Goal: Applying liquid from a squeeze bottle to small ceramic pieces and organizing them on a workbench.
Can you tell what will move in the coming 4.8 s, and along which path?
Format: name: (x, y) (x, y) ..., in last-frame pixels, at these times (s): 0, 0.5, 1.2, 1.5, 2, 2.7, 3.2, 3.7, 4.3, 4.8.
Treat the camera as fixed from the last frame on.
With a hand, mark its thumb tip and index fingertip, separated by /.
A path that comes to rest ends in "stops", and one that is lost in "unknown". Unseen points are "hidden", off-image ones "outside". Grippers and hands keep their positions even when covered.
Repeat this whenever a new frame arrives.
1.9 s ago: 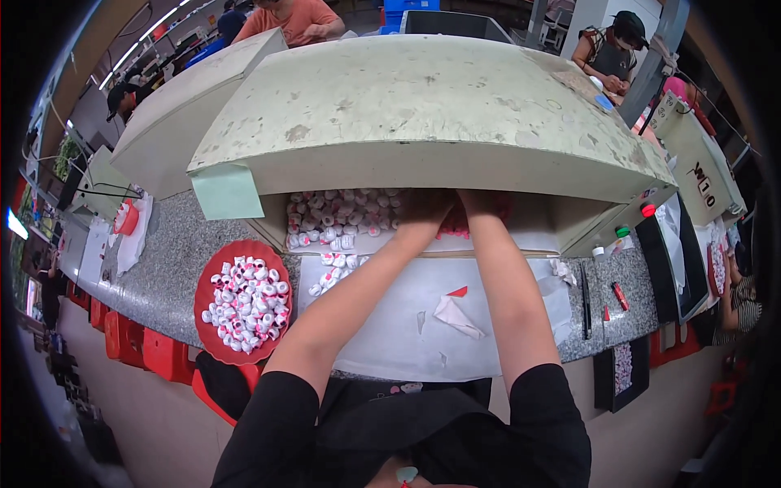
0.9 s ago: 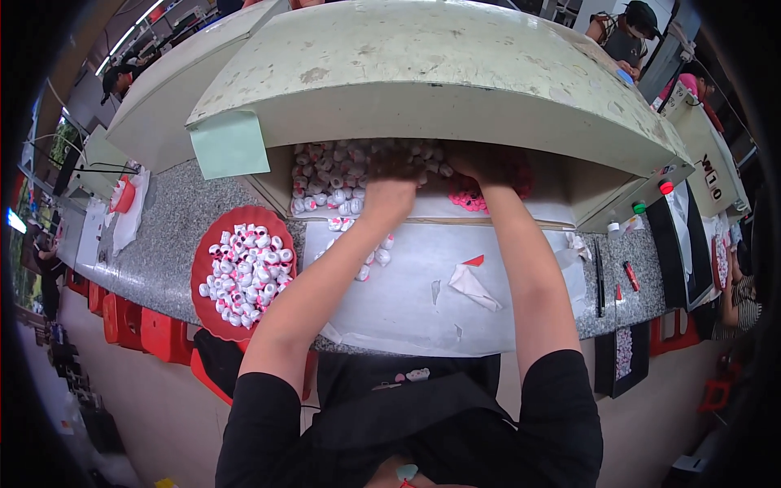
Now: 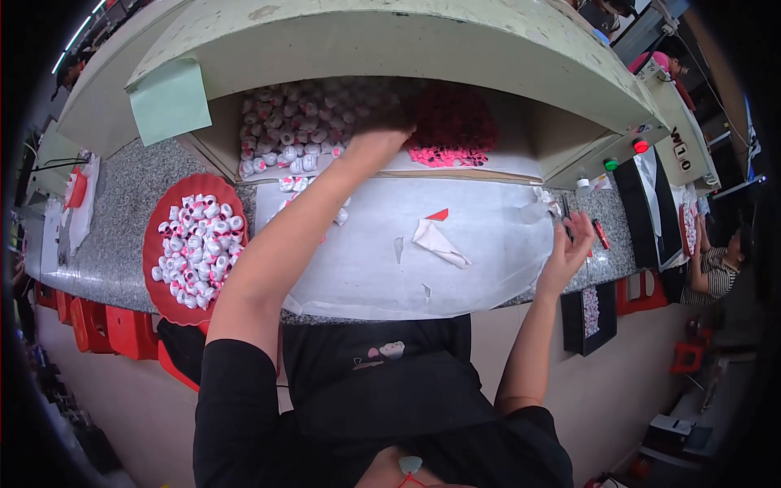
translucent squeeze bottle: (532, 213) (529, 218) (460, 239) (444, 235) (464, 259) (433, 296) (438, 301) (502, 263) (471, 266) (481, 269)
white cat-head figurine with pink bow: hidden hidden hidden (360, 193) (366, 251) (373, 257) (371, 257) (360, 248) (353, 238) (353, 238)
black craft knife: (567, 213) (567, 213) (567, 213) (567, 213) (567, 213) (567, 213) (567, 213) (567, 213) (567, 213) (566, 239)
left hand: (408, 138)/(406, 130) (345, 219)/(337, 186) (368, 158)/(364, 142) (368, 206)/(369, 182) (369, 268)/(369, 239) (376, 277)/(373, 244) (374, 278)/(371, 245) (358, 263)/(357, 240) (482, 272)/(487, 258) (495, 271)/(499, 256)
right hand: (559, 228)/(581, 213) (523, 229)/(534, 214) (453, 254)/(463, 227) (444, 251)/(451, 224) (464, 265)/(480, 243) (406, 318)/(449, 290) (411, 325)/(449, 296) (492, 277)/(509, 255) (573, 241)/(577, 234) (569, 225)/(578, 221)

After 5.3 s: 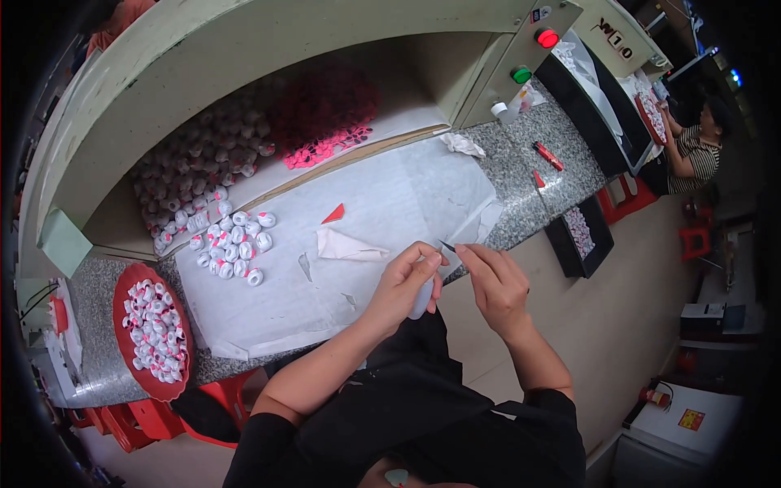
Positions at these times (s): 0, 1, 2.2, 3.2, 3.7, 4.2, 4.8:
translucent squeeze bottle: (422, 293) (427, 297) (419, 295) hidden hidden (319, 268) (333, 260)
black craft knife: (454, 250) (502, 252) (483, 262) (485, 216) (485, 195) stops
small crumpled white tissue: (463, 145) (463, 145) (463, 145) (458, 143) (443, 213) (410, 164) (410, 164)
left hand: (435, 257)/(444, 268) (443, 257)/(451, 273) (436, 254)/(447, 275) (390, 227)/(406, 242) (381, 239)/(385, 249) (291, 260)/(301, 245) (276, 290)/(268, 275)
right hand: (476, 268)/(462, 249) (494, 254)/(481, 235) (479, 264)/(465, 251) (466, 151)/(464, 137) (435, 206)/(438, 199) (322, 286)/(324, 243) (333, 272)/(326, 236)

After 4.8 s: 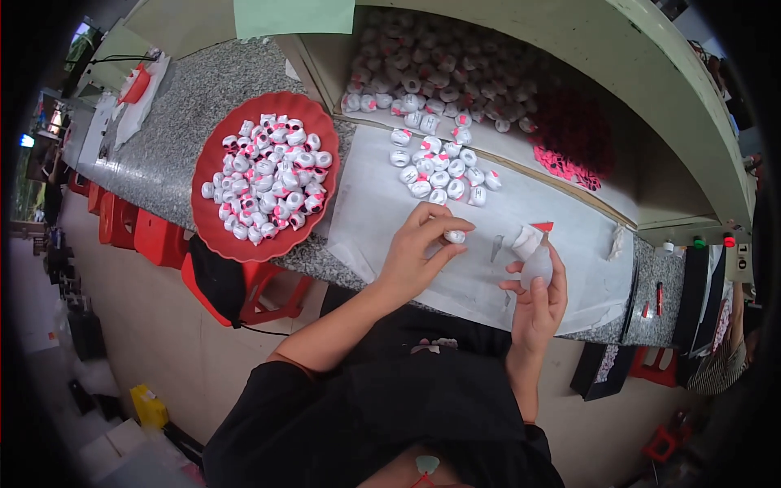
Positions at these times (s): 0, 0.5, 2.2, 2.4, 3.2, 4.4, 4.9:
translucent squeeze bottle: (537, 266) (562, 323) (538, 333) (540, 334) (537, 332) (550, 313) (545, 157)
white cat-head figurine with pink bow: (455, 235) (486, 255) hidden (489, 263) (485, 261) (477, 256) (456, 236)
left hand: (460, 247)/(470, 231) (480, 270)/(485, 237) unknown
right hand: (534, 277)/(542, 242) (545, 341)/(590, 319) (514, 348)/(555, 335) (516, 349)/(557, 336) (495, 342)/(553, 335) (524, 318)/(572, 307) (541, 159)/(546, 147)

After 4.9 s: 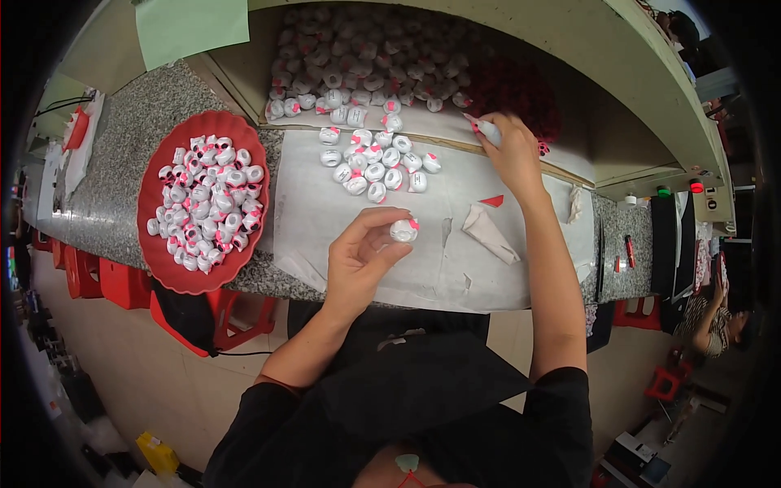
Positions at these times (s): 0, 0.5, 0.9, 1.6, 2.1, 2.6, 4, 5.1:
translucent squeeze bottle: (489, 132) (498, 251) (484, 260) (475, 271) (473, 274) (468, 286) (516, 304) (498, 319)
white cat-head figurine with pink bow: (404, 229) (422, 230) (429, 242) (437, 264) (435, 261) (427, 280) hidden hidden
white cat-head figurine with pink bow: (431, 162) (431, 162) (431, 162) (431, 162) (431, 162) (431, 162) (425, 246) (432, 252)
tiny pink sunglasses piece: hidden (442, 250) (433, 253) (440, 272) (435, 269) (427, 288) hidden hidden
left hand: (406, 251)/(401, 215) (417, 248)/(419, 216) (426, 261)/(431, 230) (425, 279)/(432, 254) (423, 276)/(430, 248) (419, 297)/(425, 274) (422, 262)/(425, 234) (429, 271)/(431, 236)
right hand: (485, 135)/(490, 122) (458, 251)/(460, 246) (448, 257)/(447, 253) (434, 279)/(439, 252) (434, 276)/(438, 248) (427, 293)/(432, 261) (487, 318)/(535, 294) (469, 334)/(514, 317)

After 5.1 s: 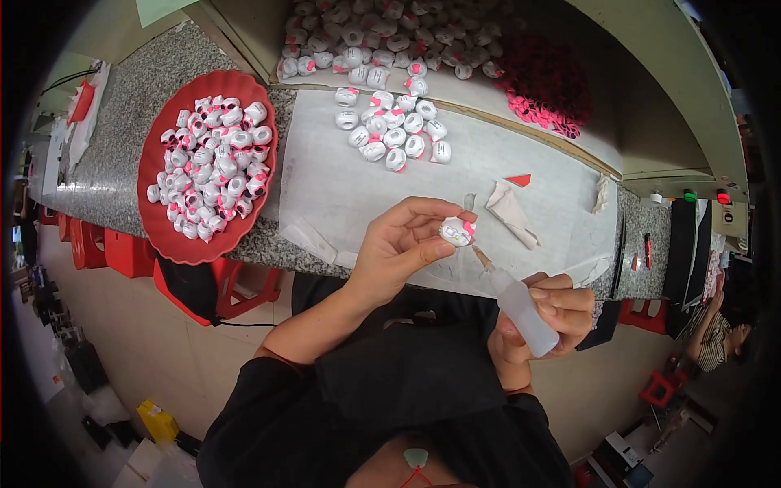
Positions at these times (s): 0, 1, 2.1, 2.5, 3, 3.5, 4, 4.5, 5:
translucent squeeze bottle: (524, 314) (522, 310) (543, 232) (524, 266) (511, 263) (509, 273) (509, 273) (508, 281) (466, 253)
white cat-head figurine with pink bow: (456, 231) (456, 230) (438, 204) (463, 231) (461, 237) (462, 263) (464, 257) (462, 266) (377, 216)
tiny pink sunglasses piece: hidden hidden (504, 204) (466, 254) (458, 247) (464, 271) (466, 265) (465, 273) (381, 232)
left hand: (450, 251)/(455, 212) (451, 250)/(462, 220) (435, 226)/(434, 185) (447, 247)/(462, 220) (452, 257)/(457, 225) (452, 279)/(458, 256) (451, 273)/(457, 243) (452, 280)/(459, 258) (379, 237)/(373, 214)
right hand: (490, 327)/(541, 313) (490, 321)/(542, 305) (507, 214)/(512, 208) (478, 259)/(489, 252) (467, 262)/(487, 236) (458, 278)/(468, 249) (460, 269)/(468, 242) (461, 280)/(470, 254) (430, 258)/(440, 208)

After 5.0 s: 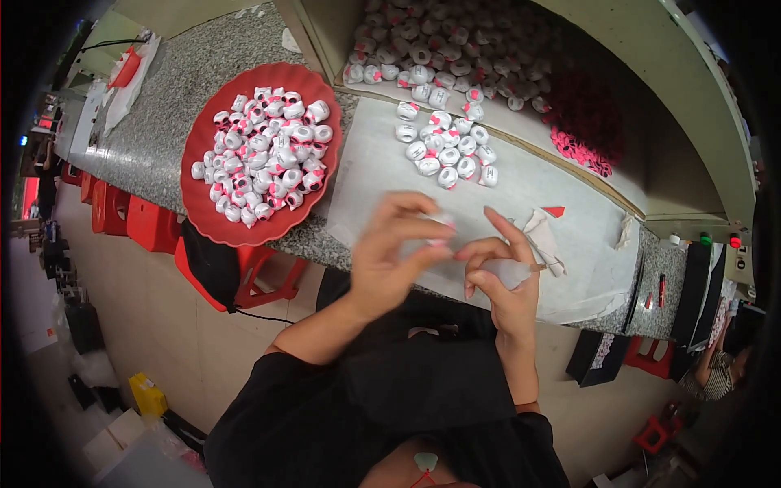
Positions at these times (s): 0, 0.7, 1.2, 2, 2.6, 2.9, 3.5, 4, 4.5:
translucent squeeze bottle: (506, 272) (587, 275) (571, 335) (554, 340) (551, 342) (553, 339) (556, 332) (573, 142) (578, 246)
white cat-head figurine with pink bow: (488, 176) (512, 207) (503, 244) (497, 245) (500, 248) (501, 253) (501, 247) (459, 209) (479, 217)
left hand: (433, 246)/(434, 224) (511, 221)/(518, 207) (493, 260)/(503, 226) (490, 265)/(493, 222) (494, 269)/(498, 227) (494, 274)/(501, 233) (491, 266)/(502, 237) (456, 234)/(454, 193) (474, 237)/(473, 200)
right hand: (473, 273)/(487, 228) (583, 287)/(600, 257) (531, 349)/(591, 333) (528, 350)/(575, 342) (523, 347)/(570, 342) (524, 345)/(573, 340) (527, 335)/(574, 329) (568, 149)/(575, 129) (544, 234)/(542, 226)

